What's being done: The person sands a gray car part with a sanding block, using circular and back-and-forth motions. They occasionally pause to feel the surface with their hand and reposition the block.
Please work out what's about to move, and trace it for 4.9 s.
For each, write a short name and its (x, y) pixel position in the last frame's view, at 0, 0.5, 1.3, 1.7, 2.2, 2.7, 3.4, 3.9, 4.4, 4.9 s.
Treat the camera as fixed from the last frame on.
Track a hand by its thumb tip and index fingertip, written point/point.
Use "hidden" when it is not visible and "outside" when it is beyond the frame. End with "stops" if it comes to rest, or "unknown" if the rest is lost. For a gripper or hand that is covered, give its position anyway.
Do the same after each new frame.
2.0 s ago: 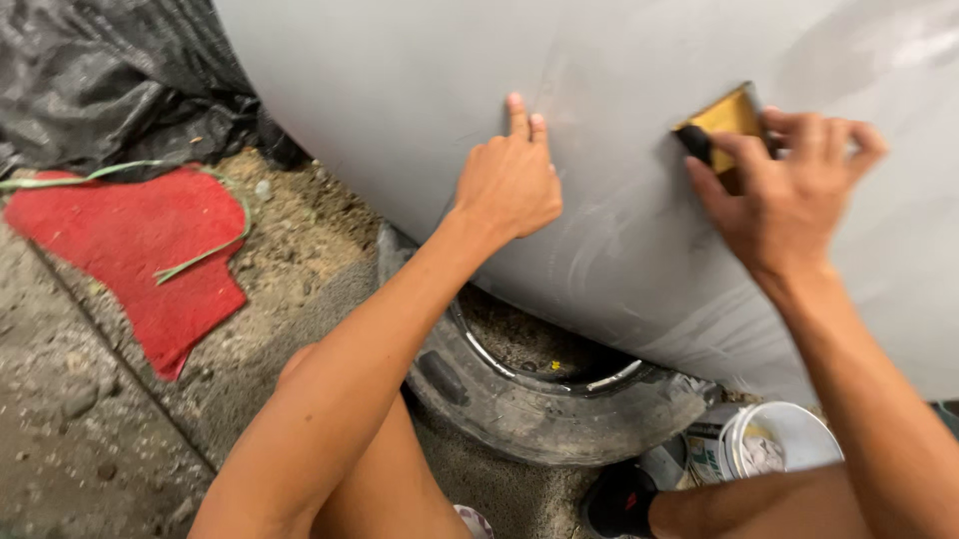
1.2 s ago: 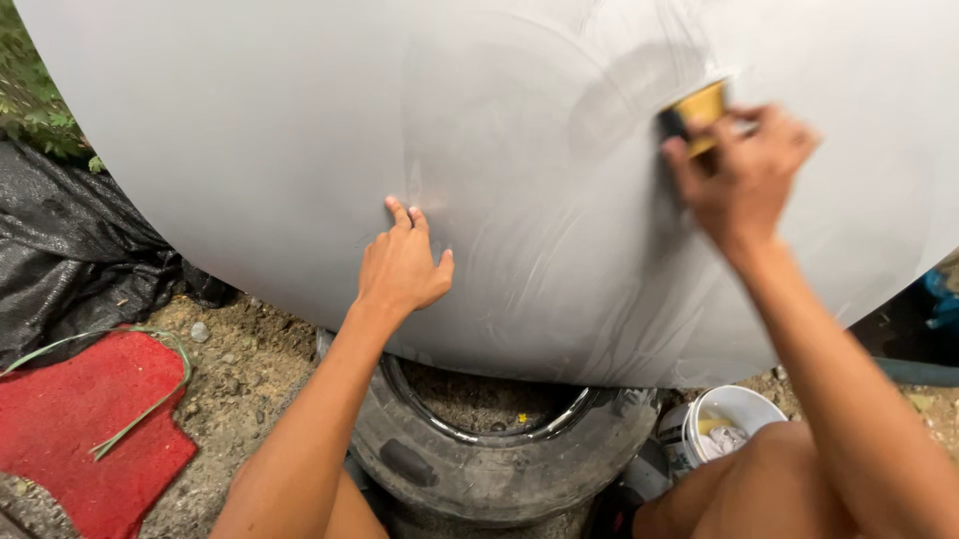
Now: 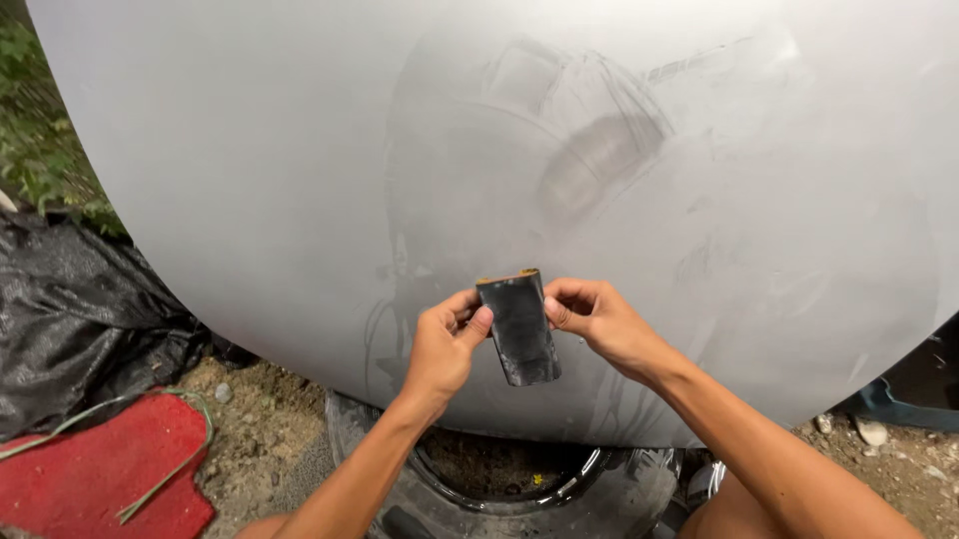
yellow and black sanding block: (518, 326) (520, 320) (531, 310) (587, 239) (563, 105) (584, 134) (580, 179) (582, 181) (576, 181) (561, 128)
left hand: (489, 308)/(497, 291) (501, 309)/(514, 300) (540, 340)/(526, 307) (591, 267)/(598, 242) (583, 138)/(574, 114) (601, 167)/(589, 153) (586, 204)/(569, 197) (584, 207)/(568, 203) (578, 204)/(567, 194) (576, 161)/(564, 139)
right hand: (543, 304)/(536, 316) (549, 292)/(537, 297) (549, 289)/(543, 289) (662, 223)/(686, 192) (670, 226)/(692, 195) stops

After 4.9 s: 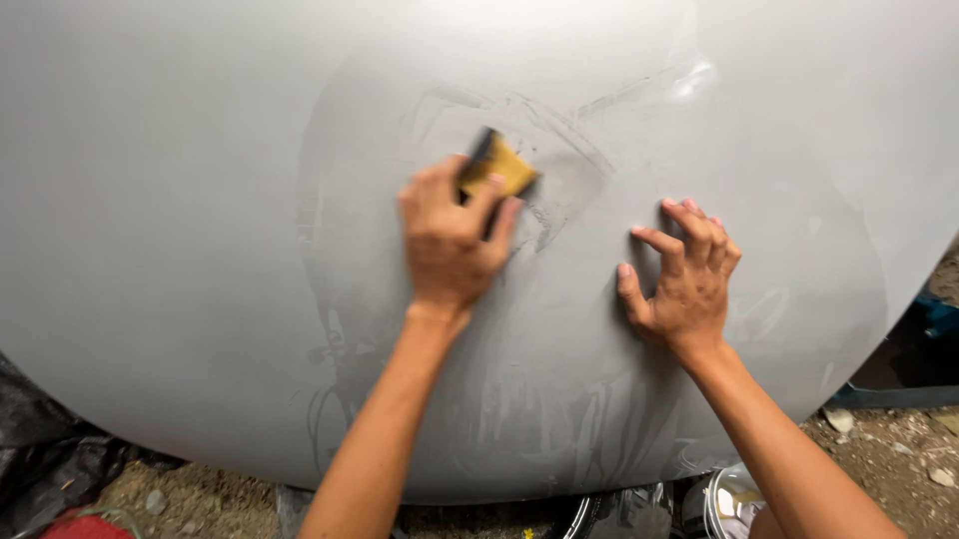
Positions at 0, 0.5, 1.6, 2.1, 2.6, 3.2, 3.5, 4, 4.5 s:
yellow and black sanding block: (494, 175) (472, 162) (295, 159) (175, 210) (438, 183) (264, 211) (329, 165) (525, 259) (486, 272)
left hand: (515, 208)/(500, 187) (498, 198)/(475, 178) (330, 173)/(307, 166) (207, 209)/(190, 215) (455, 214)/(435, 197) (301, 227)/(275, 221) (357, 184)/(335, 174) (536, 296)/(528, 271) (492, 324)/(480, 296)
right hand: (622, 266)/(641, 230) (624, 265)/(641, 231) (629, 262)/(650, 231) (627, 261)/(649, 227) (643, 260)/(663, 236) (641, 258)/(665, 231) (633, 260)/(655, 229) (635, 259)/(652, 231) (627, 258)/(642, 225)

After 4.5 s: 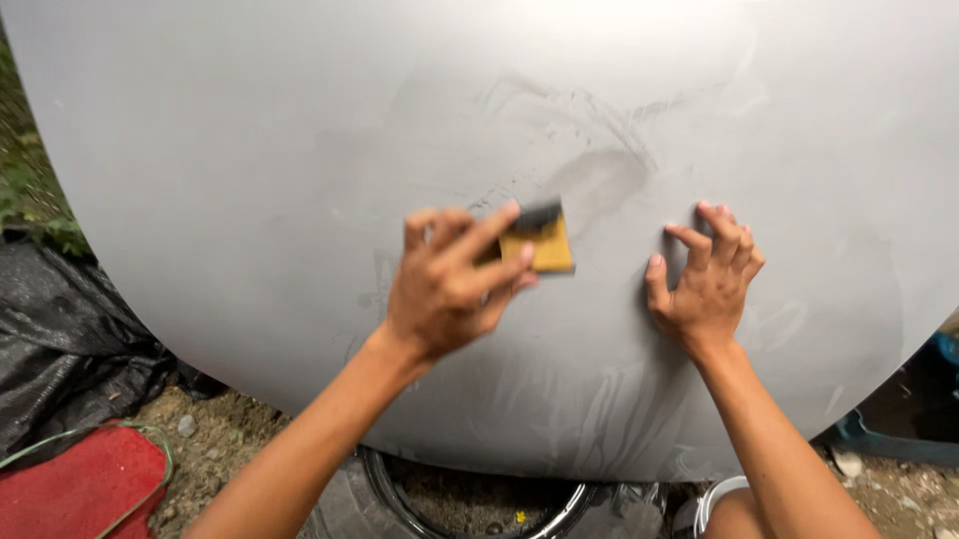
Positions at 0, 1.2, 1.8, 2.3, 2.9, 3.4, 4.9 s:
yellow and black sanding block: (530, 241) (513, 348) (501, 325) (512, 318) (502, 325) (503, 313) (457, 376)
left hand: (529, 288)/(522, 261) (509, 356)/(511, 327) (498, 336)/(479, 336) (509, 326)/(489, 335) (496, 332)/(489, 286) (475, 328)/(465, 285) (388, 339)/(395, 284)
right hand: (657, 256)/(676, 227) (526, 348)/(529, 344) (513, 351)/(518, 289) (501, 346)/(504, 294) (491, 357)/(496, 290) (496, 333)/(497, 276) (468, 399)/(451, 356)

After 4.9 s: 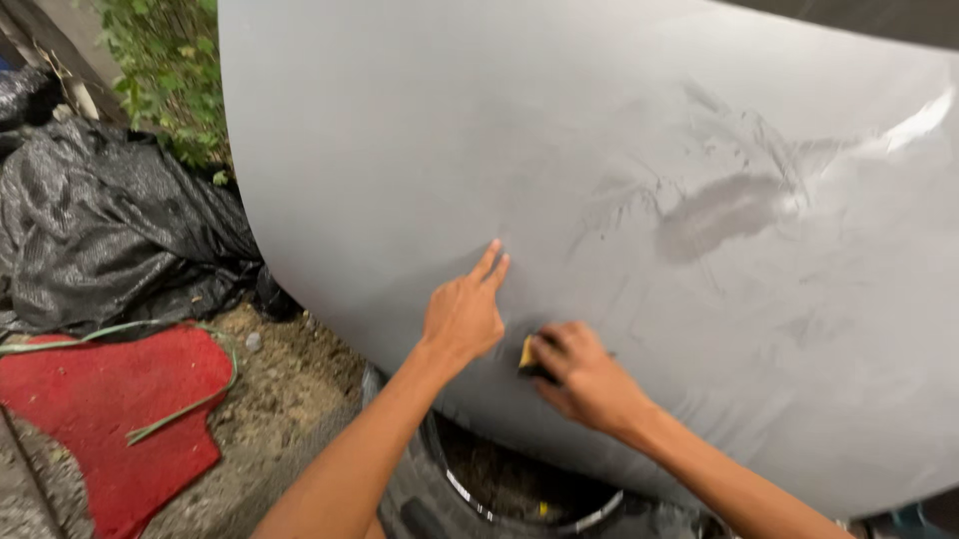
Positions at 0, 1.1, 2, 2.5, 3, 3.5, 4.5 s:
yellow and black sanding block: (541, 358) (556, 404) (617, 298) (577, 408) (860, 165) (627, 326) (729, 351)
left hand: (485, 307)/(502, 258) (491, 313)/(501, 261) (504, 313)/(498, 261) (529, 328)/(536, 271) (567, 329)/(572, 275) (529, 288)/(551, 260) (599, 344)/(614, 306)
right hand: (547, 381)/(540, 338) (554, 420)/(546, 382) (607, 332)/(588, 284) (573, 428)/(574, 399) (840, 169)/(872, 136) (607, 347)/(597, 306) (778, 326)/(723, 311)

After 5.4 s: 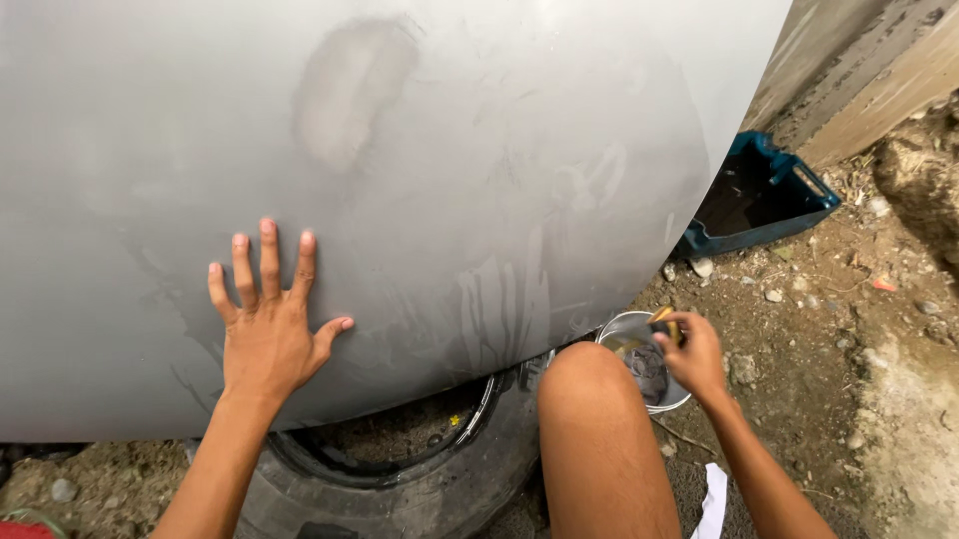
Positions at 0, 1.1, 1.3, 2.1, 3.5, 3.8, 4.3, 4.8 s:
yellow and black sanding block: (665, 328) (657, 315) (656, 312) outside (332, 105) (320, 147) (327, 103) (356, 152)
left hand: (352, 321)/(308, 237) (364, 316)/(323, 235) (365, 314)/(325, 231) (367, 316)/(325, 232) (368, 312)/(327, 230) (367, 313)/(328, 230) (367, 315)/(320, 231) (367, 318)/(311, 229)
right hand: (659, 336)/(670, 321) (618, 334)/(622, 309) (636, 319)/(645, 291) (425, 27)/outside (330, 139)/(331, 100) (320, 175)/(310, 137) (331, 139)/(328, 97) (354, 183)/(341, 139)

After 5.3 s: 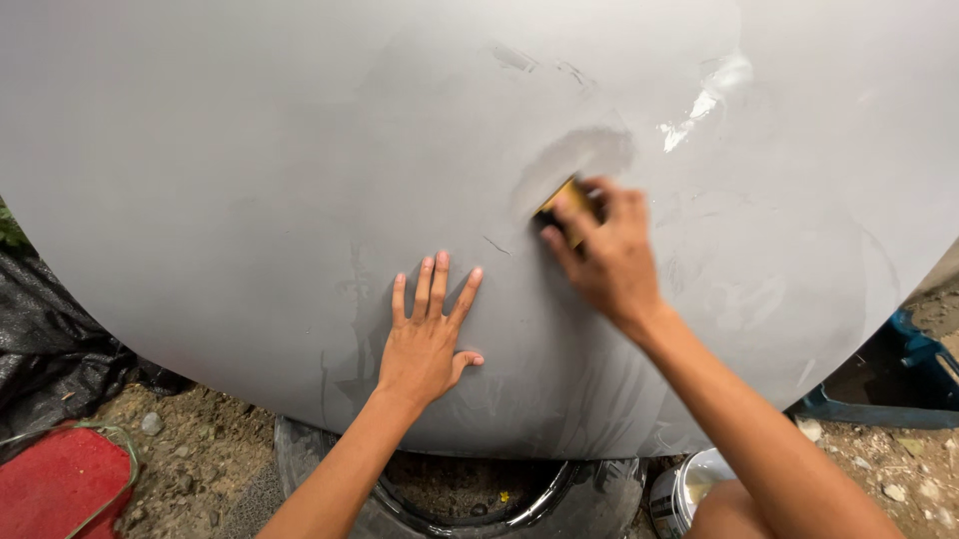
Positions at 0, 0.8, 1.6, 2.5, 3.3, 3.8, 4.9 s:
yellow and black sanding block: (566, 213) (532, 222) (674, 131) (506, 228) (511, 229) (864, 123) (781, 219)
left hand: (486, 360)/(476, 272) (485, 361)/(476, 274) (488, 361)/(477, 274) (484, 364)/(456, 270) (481, 362)/(452, 268) (480, 363)/(451, 270) (458, 349)/(454, 268)
right hand: (550, 238)/(561, 206) (528, 236)/(530, 204) (638, 148)/(656, 123) (508, 238)/(510, 205) (525, 238)/(517, 213) (839, 126)/(873, 110) (736, 225)/(773, 206)

